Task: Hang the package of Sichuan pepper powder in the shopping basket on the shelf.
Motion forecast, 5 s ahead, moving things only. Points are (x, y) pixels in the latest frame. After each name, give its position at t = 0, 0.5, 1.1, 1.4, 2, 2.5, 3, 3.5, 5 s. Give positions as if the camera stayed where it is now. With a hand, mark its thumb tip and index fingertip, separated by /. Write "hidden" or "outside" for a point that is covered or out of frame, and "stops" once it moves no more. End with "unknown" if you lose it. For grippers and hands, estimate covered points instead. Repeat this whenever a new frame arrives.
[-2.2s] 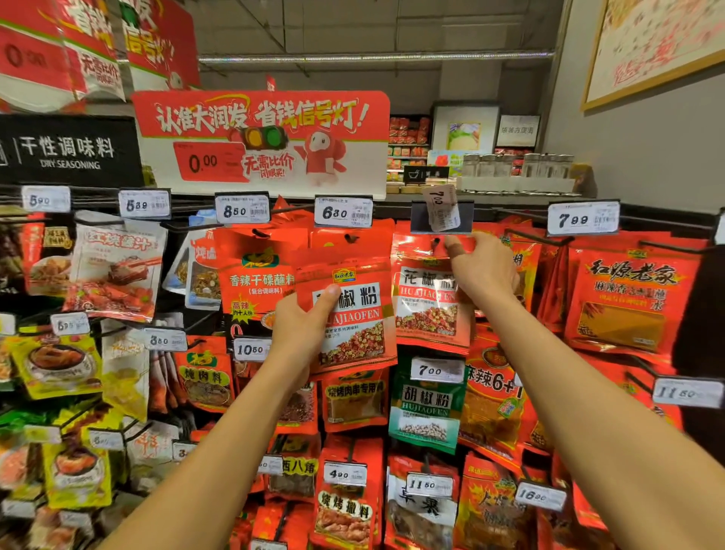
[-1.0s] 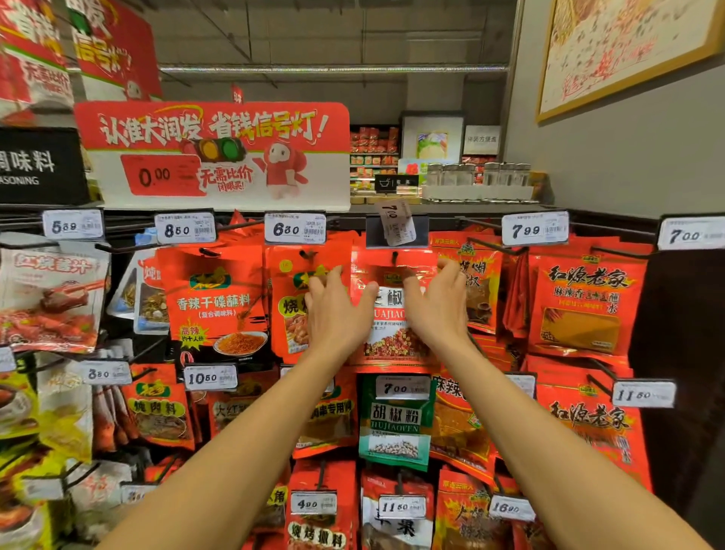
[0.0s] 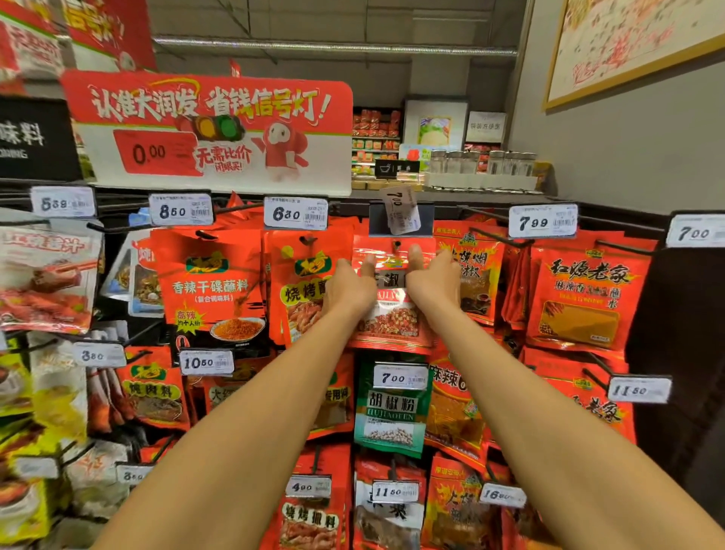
red Sichuan pepper powder packet: (391, 293) (394, 292) hidden hidden hidden hidden hidden hidden (393, 253)
red Sichuan pepper powder packet: hidden hidden hidden hidden outside outside outside outside (401, 339)
red Sichuan pepper powder packet: hidden hidden hidden hidden hidden hidden hidden outside (294, 389)
red Sichuan pepper powder packet: hidden hidden outside outside outside outside outside outside (229, 344)
left hand: (369, 255)/(351, 268) (374, 287)/(355, 282) outside outside outside outside outside outside (272, 347)/(273, 353)
right hand: (415, 251)/(440, 257) (421, 278)/(428, 270) (395, 546)/outside outside outside outside outside outside (416, 276)/(415, 284)

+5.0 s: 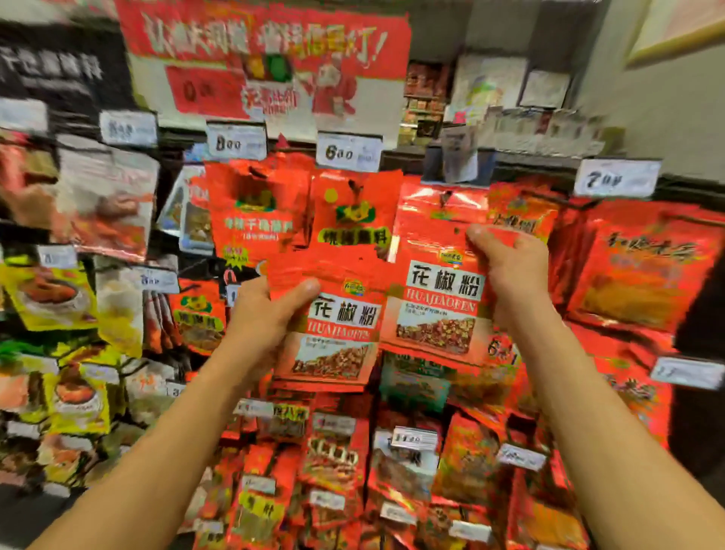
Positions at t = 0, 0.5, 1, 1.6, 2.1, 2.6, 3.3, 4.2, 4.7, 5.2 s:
red Sichuan pepper powder packet: (442, 293) (439, 258) (449, 258) hidden hidden hidden hidden hidden hidden hidden
red Sichuan pepper powder packet: (335, 327) (325, 286) (359, 271) (439, 263) (437, 258) (464, 262) hidden hidden hidden hidden
red Sichuan pepper powder packet: (278, 278) (274, 225) (307, 209) (352, 262) (339, 270) (393, 268) (438, 260) (434, 257) (438, 250) hidden
left hand: (316, 286)/(317, 291) (304, 241)/(303, 237) (343, 220)/(339, 219) (342, 205)/(341, 218) (328, 209)/(324, 218) (377, 199)/(386, 220) (431, 198)/(432, 204) (415, 223)/(395, 230) (396, 244)/(391, 235) (291, 477)/(302, 481)
right hand: (465, 230)/(464, 238) (458, 196)/(459, 210) (467, 196)/(488, 198) (460, 203)/(467, 211) (461, 200)/(462, 210) (459, 191)/(465, 212) (474, 194)/(486, 205) (461, 214)/(489, 212) (502, 243)/(483, 249) (407, 489)/(401, 500)

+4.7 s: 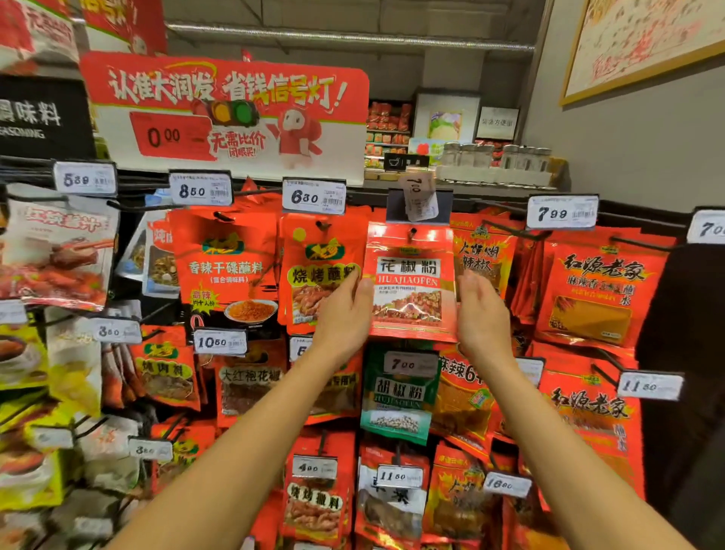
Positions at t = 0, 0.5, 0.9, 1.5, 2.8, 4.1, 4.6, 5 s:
red Sichuan pepper powder packet: (409, 280) hidden hidden hidden hidden hidden (411, 257) (411, 257)
red Sichuan pepper powder packet: hidden hidden outside outside outside outside (389, 436) (405, 374)
red Sichuan pepper powder packet: hidden hidden hidden hidden hidden outside (311, 460) (300, 372)
red Sichuan pepper powder packet: hidden hidden hidden hidden hidden outside (274, 380) (262, 279)
left hand: (367, 277)/(362, 268) (270, 534)/(282, 537) outside outside outside outside (290, 434)/(287, 426) (274, 335)/(272, 328)
right hand: (469, 271)/(452, 277) (395, 532)/(390, 546) outside outside outside outside (400, 396)/(401, 389) (413, 299)/(410, 300)

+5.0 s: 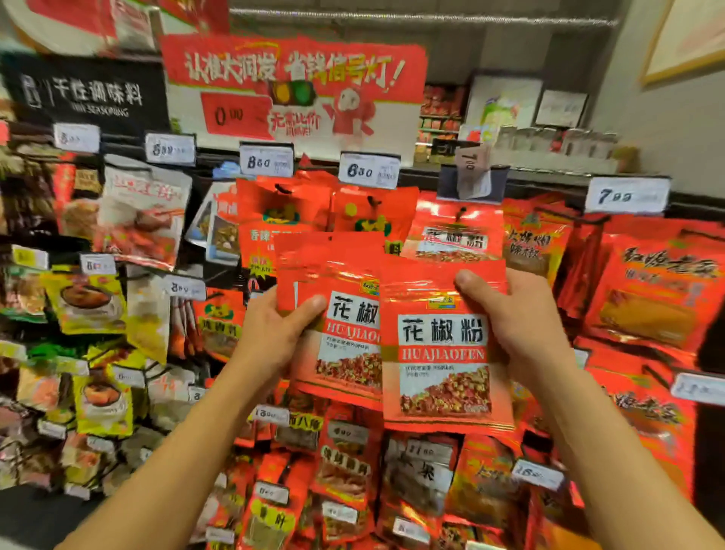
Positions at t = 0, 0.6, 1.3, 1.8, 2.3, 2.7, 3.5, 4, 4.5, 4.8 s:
red Sichuan pepper powder packet: (444, 346) (458, 272) (464, 271) (480, 271) (450, 214) hidden hidden hidden hidden hidden
red Sichuan pepper powder packet: (346, 335) (344, 304) (378, 294) (397, 283) (453, 288) (453, 270) (472, 269) hidden hidden hidden
red Sichuan pepper powder packet: hidden hidden hidden hidden (367, 285) (341, 282) (397, 294) (457, 277) (458, 274) (467, 274)
red Sichuan pepper powder packet: (317, 247) (304, 221) (334, 219) (343, 209) (338, 220) (296, 214) (355, 225) (353, 263) (367, 270) (390, 276)
left hand: (325, 299)/(323, 293) (311, 264)/(311, 256) (345, 253)/(344, 248) (362, 245)/(360, 239) (353, 248)/(351, 251) (318, 241)/(316, 240) (377, 254)/(372, 254) (332, 236)/(335, 241) (354, 243)/(360, 249) (377, 242)/(383, 249)
right hand: (458, 274)/(454, 276) (477, 217)/(482, 227) (480, 207)/(489, 240) (496, 208)/(518, 212) (479, 221)/(482, 225) (475, 209)/(481, 224) (476, 217)/(490, 220) (476, 217)/(481, 223) (478, 210)/(490, 217) (466, 207)/(486, 216)

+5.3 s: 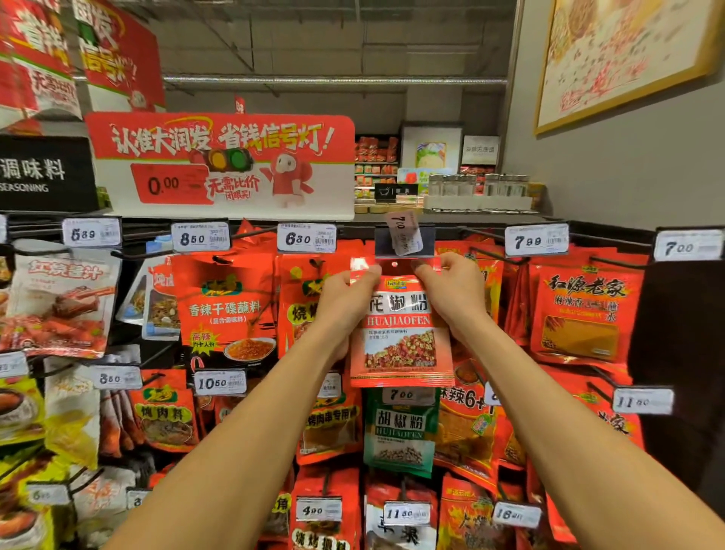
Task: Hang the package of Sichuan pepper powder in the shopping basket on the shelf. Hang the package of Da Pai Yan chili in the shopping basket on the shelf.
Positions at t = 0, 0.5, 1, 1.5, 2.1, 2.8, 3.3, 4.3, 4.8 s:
left hand: (379, 272)/(380, 283) (373, 256)/(371, 280) (402, 295)/(346, 273) (395, 314)/(354, 303) (372, 337)/(340, 311) outside outside outside outside
right hand: (416, 261)/(422, 276) (424, 260)/(431, 280) (420, 285)/(462, 271) (410, 305)/(432, 283) (453, 316)/(459, 304) outside outside outside outside

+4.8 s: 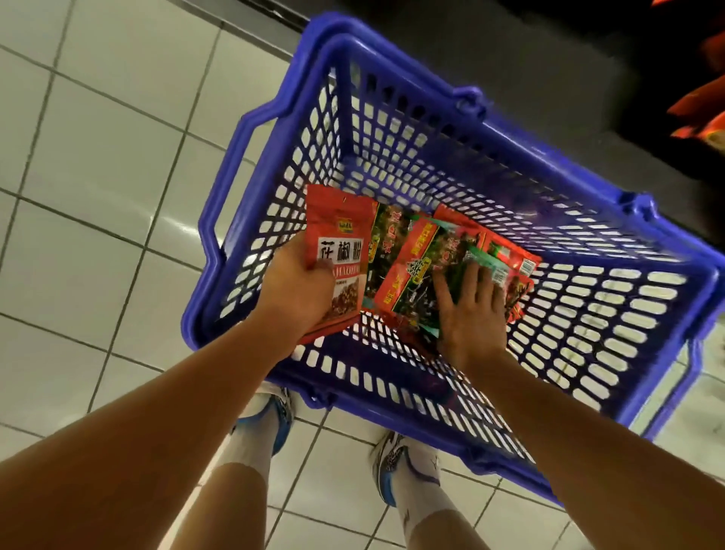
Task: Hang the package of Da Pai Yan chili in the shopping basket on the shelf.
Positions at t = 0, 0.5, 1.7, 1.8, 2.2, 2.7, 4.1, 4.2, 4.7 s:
red Sichuan pepper powder packet: (338, 263) (349, 304) hidden hidden hidden hidden hidden hidden hidden
left hand: (326, 262)/(343, 243) (323, 307)/(372, 252) unknown
right hand: (432, 335)/(442, 265) (583, 321)/(574, 279) unknown

